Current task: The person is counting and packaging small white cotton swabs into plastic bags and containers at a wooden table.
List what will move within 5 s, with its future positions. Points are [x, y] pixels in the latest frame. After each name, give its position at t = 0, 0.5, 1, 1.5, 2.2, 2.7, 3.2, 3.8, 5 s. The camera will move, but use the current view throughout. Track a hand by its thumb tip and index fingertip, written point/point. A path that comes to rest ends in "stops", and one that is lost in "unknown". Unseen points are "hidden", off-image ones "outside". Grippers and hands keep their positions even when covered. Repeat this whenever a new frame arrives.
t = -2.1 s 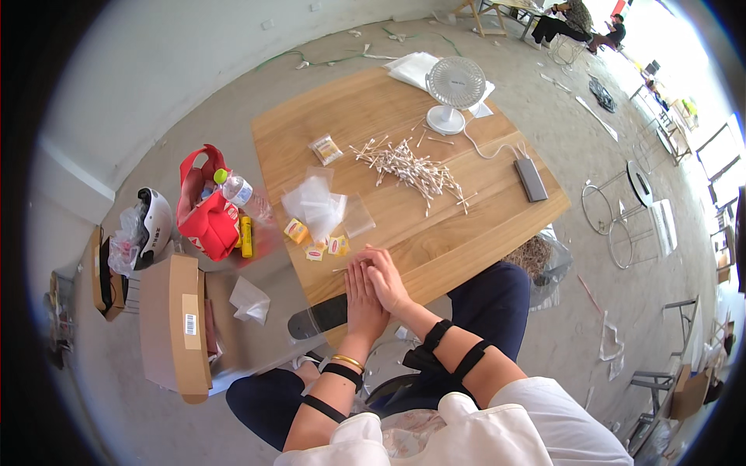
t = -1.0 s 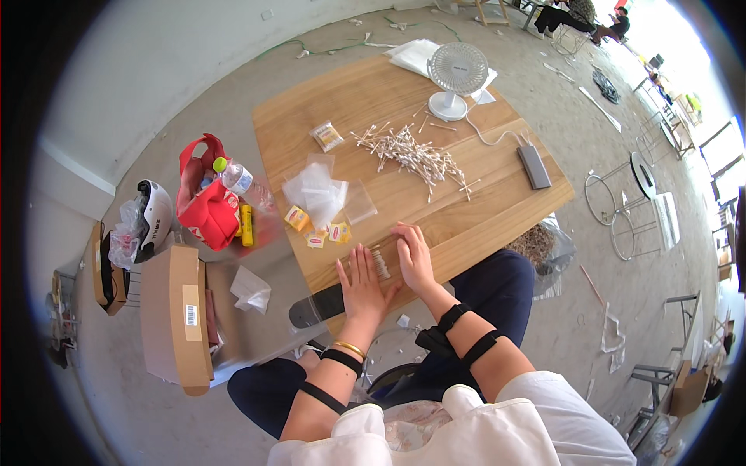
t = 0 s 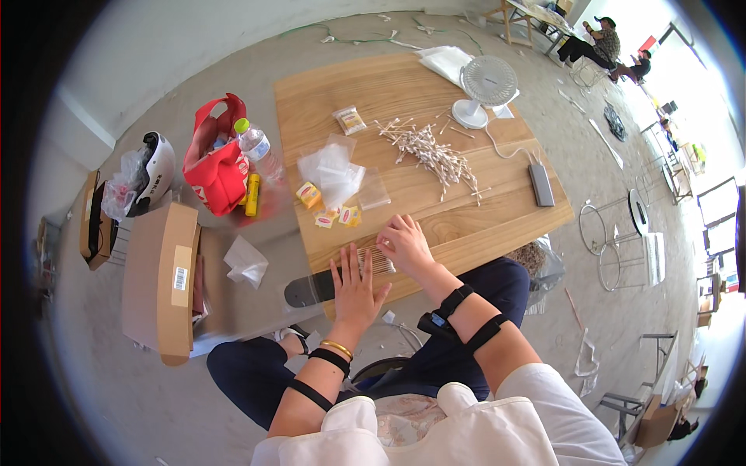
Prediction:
row of cotton swabs: [378, 260] [375, 262] [372, 264] [375, 264] [372, 266] [365, 268] [363, 267] [362, 266] [361, 273]
right hand: [380, 246]/[382, 242] [387, 239]/[389, 236] [381, 280]/[388, 240] [380, 252]/[379, 241] [381, 284]/[387, 240] [367, 286]/[374, 246] stops

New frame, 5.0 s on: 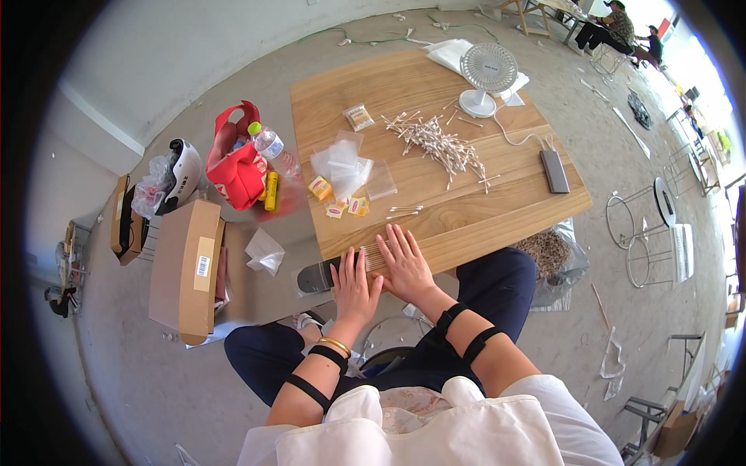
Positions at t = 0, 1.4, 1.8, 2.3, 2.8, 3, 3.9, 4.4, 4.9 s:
row of cotton swabs: [372, 261] [358, 264] [359, 262] [356, 262] hidden hidden [339, 268] stops
small yellow label card: [335, 211] [336, 213] [323, 239] [354, 260] hidden hidden [339, 268] stops
left hand: [381, 278]/[360, 251] [334, 215]/[300, 209] [320, 242]/[310, 241] [352, 274]/[344, 276] [374, 287]/[356, 253] [368, 279]/[345, 247] [335, 275]/[321, 270] [334, 277]/[322, 275] [332, 273]/[328, 276]
right hand: [373, 275]/[381, 235] [368, 277]/[367, 242] stops

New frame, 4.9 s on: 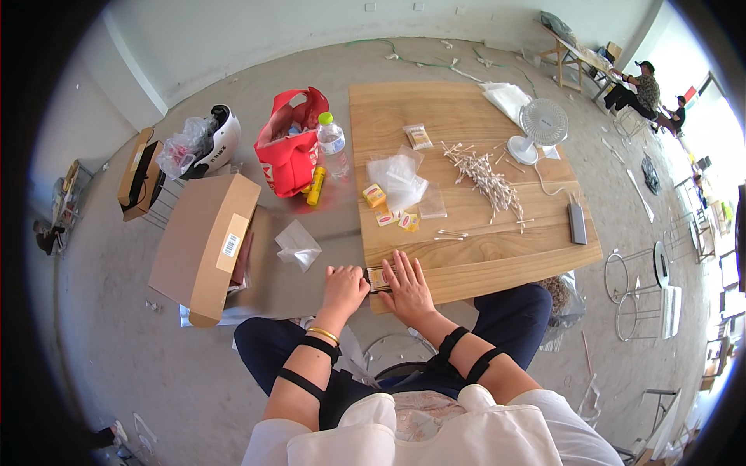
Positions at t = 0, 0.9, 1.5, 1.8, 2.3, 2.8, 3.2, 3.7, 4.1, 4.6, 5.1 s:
row of cotton swabs: [378, 278] [368, 280] [353, 282] [355, 281] [361, 279] stops
small yellow label card: [378, 277] [366, 278] [351, 282] [354, 281] [360, 279] stops
small clear plastic bag: [368, 280] [361, 282] [349, 283] [352, 282] [359, 279] stops
few loose cotton swabs: [451, 235] [451, 235] [451, 235] [451, 236] [435, 259] [431, 260] [431, 260] [432, 260] hidden hidden hidden
bunch of cotton swabs: hidden hidden hidden hidden [496, 198] [490, 207] [453, 237] [447, 239] [423, 251] [428, 257] [425, 257]
left hand: [363, 281]/[357, 282] [335, 264]/[338, 281] [328, 264]/[329, 274] [368, 261]/[357, 250] [426, 293]/[419, 257] [421, 295]/[416, 258] [422, 294]/[417, 258] [421, 293]/[418, 257] [421, 292]/[415, 254] [419, 276]/[413, 235] [403, 257]/[408, 249]
right hand: [380, 293]/[385, 259] [372, 298]/[389, 257] [389, 277]/[400, 246] [457, 238]/[462, 233] [475, 212]/[479, 205] [481, 211]/[487, 207] [459, 244]/[465, 229] [444, 249]/[454, 232] [423, 256]/[423, 245] [442, 263]/[444, 245] [447, 252]/[447, 249]

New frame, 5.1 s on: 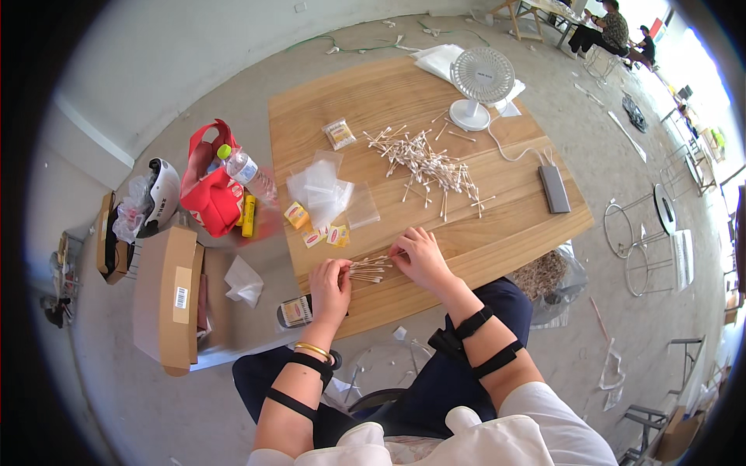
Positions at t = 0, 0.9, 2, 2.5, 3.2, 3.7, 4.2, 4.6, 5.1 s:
left hand: [346, 274]/[348, 265] [373, 289]/[357, 253] [369, 292]/[358, 263] [371, 291]/[359, 257] [374, 290]/[356, 256] [378, 299]/[354, 266] [390, 314]/[362, 273] [389, 296]/[357, 258] [388, 307]/[359, 268]
right hand: [396, 257]/[396, 254] [381, 265]/[380, 259] [394, 234]/[406, 215] [431, 215]/[437, 207] [377, 264]/[370, 260] [374, 252]/[368, 244] [401, 253]/[399, 242] stops

